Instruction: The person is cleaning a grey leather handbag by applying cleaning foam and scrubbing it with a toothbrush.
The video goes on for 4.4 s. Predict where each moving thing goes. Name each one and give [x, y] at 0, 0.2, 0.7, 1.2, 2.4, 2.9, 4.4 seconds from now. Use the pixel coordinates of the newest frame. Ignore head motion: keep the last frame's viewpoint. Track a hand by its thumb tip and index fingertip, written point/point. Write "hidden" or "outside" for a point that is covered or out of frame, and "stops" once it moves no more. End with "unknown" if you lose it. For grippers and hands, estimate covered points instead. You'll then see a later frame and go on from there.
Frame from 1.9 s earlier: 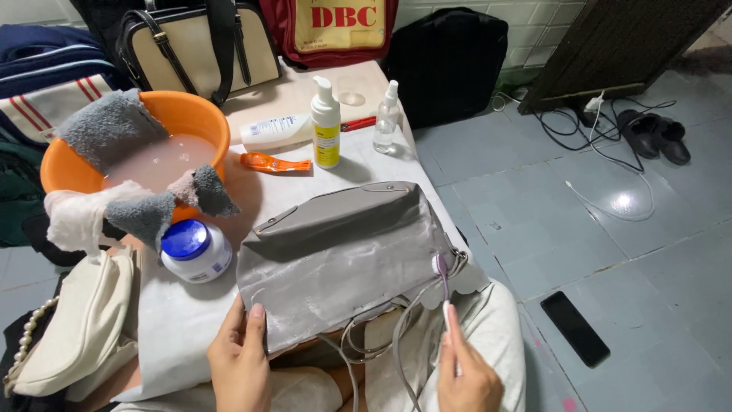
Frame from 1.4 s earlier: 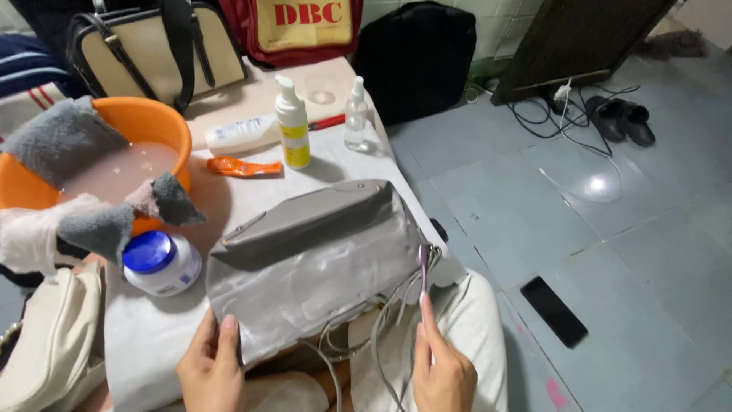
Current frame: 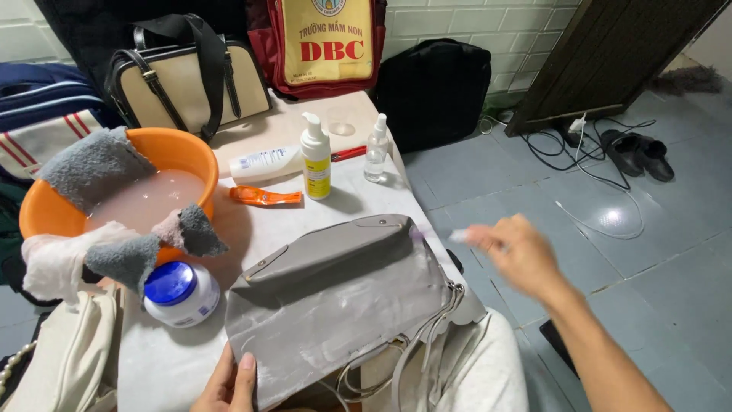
purple and white toothbrush: [444, 235] [441, 241] [440, 236] [454, 271] [435, 231] [405, 217] [334, 281]
left hand: [248, 368]/[237, 343] [245, 369]/[237, 341] [239, 369]/[237, 337] [236, 371]/[234, 339] [245, 355]/[235, 339] [250, 352]/[240, 336] [240, 354]/[240, 339]
right hand: [467, 246]/[468, 252] [464, 251]/[459, 251] [465, 235]/[459, 232] [477, 265]/[466, 263] [456, 237]/[454, 231] [411, 218]/[424, 205] [359, 289]/[384, 306]

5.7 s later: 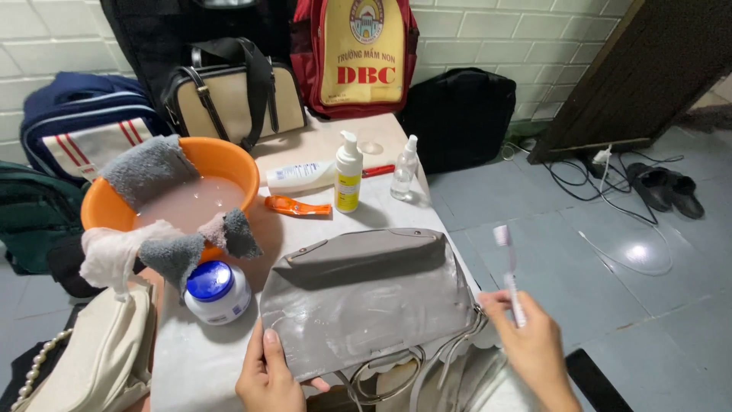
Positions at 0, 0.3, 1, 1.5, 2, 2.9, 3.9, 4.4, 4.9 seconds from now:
grey leather handbag: [366, 303] [368, 301] [365, 278] [363, 280] [364, 277] [363, 276] [363, 274] [357, 279] [359, 282]
purple and white toothbrush: [510, 275] [495, 265] [480, 234] [432, 266] [394, 298] [416, 331] [378, 331] [451, 262] [457, 261]
left hand: [271, 336]/[268, 314] [269, 331]/[269, 311] [283, 317]/[272, 304] [296, 333]/[288, 313] [297, 332]/[288, 312] [289, 327]/[286, 312] [282, 330]/[278, 315] stops
right hand: [486, 303]/[493, 307] [469, 296]/[477, 302] [463, 265]/[475, 261] [447, 305]/[441, 277] [400, 336]/[400, 323] [416, 380]/[414, 347] [409, 369]/[403, 335] [456, 299]/[451, 276] [468, 296]/[464, 275]

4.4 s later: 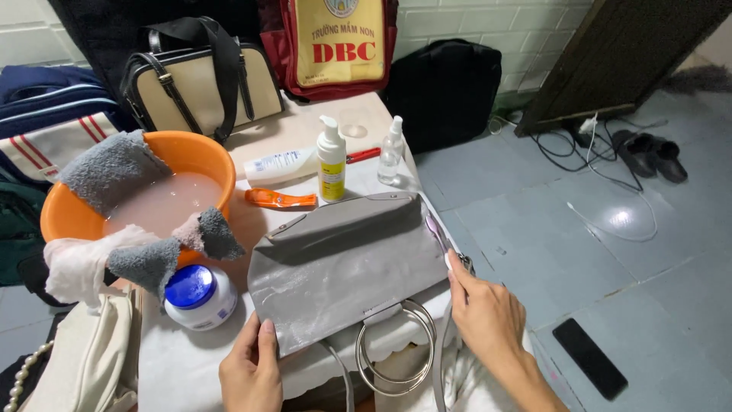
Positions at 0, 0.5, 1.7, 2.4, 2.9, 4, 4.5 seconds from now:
grey leather handbag: [347, 270] [349, 273] [339, 275] [336, 274] [360, 245] [368, 261] [362, 269]
purple and white toothbrush: [443, 247] [448, 246] [361, 220] [340, 220] [274, 270] [284, 278] [332, 324]
right hand: [449, 285]/[442, 261] [460, 281]/[455, 259] [386, 214]/[390, 207] [362, 215]/[369, 208] [299, 267]/[326, 278] [308, 287]/[331, 293] [364, 333]/[394, 342]

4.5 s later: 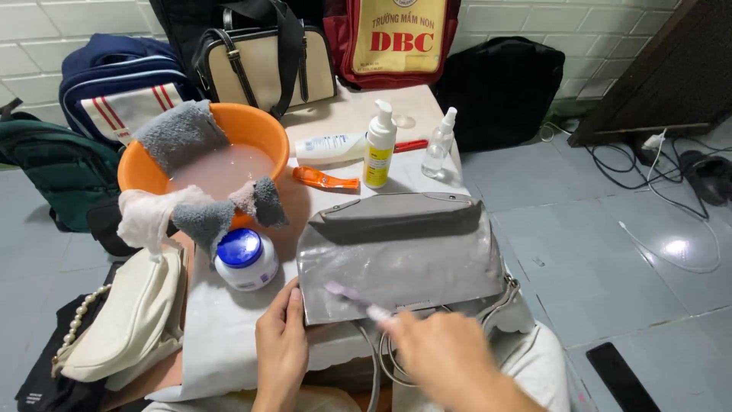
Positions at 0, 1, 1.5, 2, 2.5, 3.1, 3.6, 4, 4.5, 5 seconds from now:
purple and white toothbrush: [364, 304] [440, 316] [452, 296] [440, 260] [490, 248] [481, 296] [487, 282] [521, 262] [516, 265] [462, 218]
left hand: [298, 295]/[304, 283] [319, 293]/[309, 282] [318, 297]/[306, 284] [318, 296]/[295, 269] [315, 294]/[292, 269] [376, 331]/[287, 268] [374, 327]/[289, 263] stops
right hand: [394, 318]/[423, 331] [460, 359]/[454, 355] [449, 332]/[460, 331] [460, 296]/[464, 302] [500, 269]/[512, 295] [514, 294]/[510, 311] [530, 292]/[513, 290] [535, 291]/[536, 319] [534, 284]/[546, 327] [477, 260]/[472, 223]

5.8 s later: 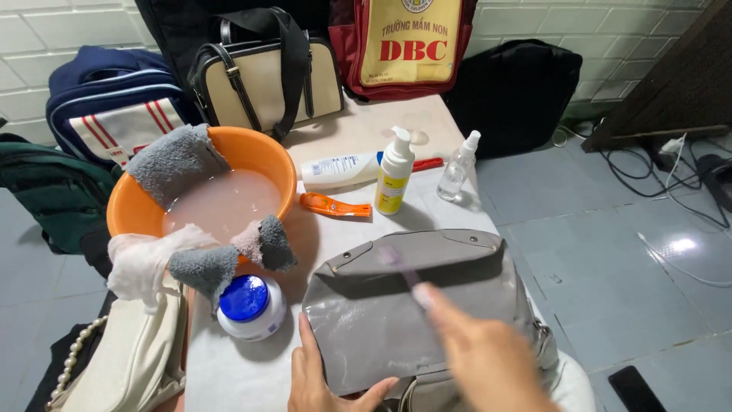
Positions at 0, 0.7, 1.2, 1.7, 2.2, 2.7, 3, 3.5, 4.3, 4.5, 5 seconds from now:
purple and white toothbrush: [412, 280] [510, 266] [449, 282] [408, 282] [450, 236] [384, 270] [464, 256] [512, 227] [531, 231] [512, 228] [461, 244]
right hand: [449, 327]/[432, 289] [518, 318]/[515, 284] [456, 338]/[454, 300] [440, 318]/[433, 295] [467, 274]/[455, 260] [420, 299]/[405, 280] [488, 292]/[470, 274] [550, 238]/[526, 231] [580, 250]/[540, 235] [563, 246]/[526, 234] [510, 275]/[477, 253]

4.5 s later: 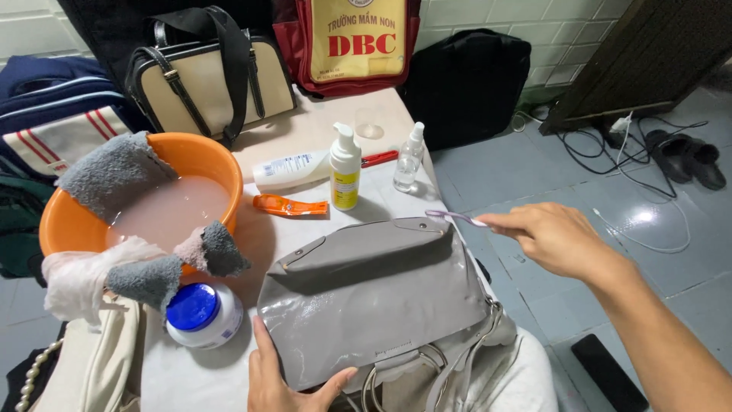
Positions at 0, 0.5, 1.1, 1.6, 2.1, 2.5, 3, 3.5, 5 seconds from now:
purple and white toothbrush: [464, 217] [413, 236] [332, 269] [329, 291] [359, 279] [313, 336] [396, 310] [459, 307] [473, 364]
right hand: [511, 231]/[477, 222] [460, 264]/[430, 244] [374, 308]/[352, 275] [371, 327]/[349, 293] [397, 300]/[378, 278] [359, 357]/[336, 335] [433, 348]/[411, 322] [467, 355]/[471, 356] outside/[497, 400]

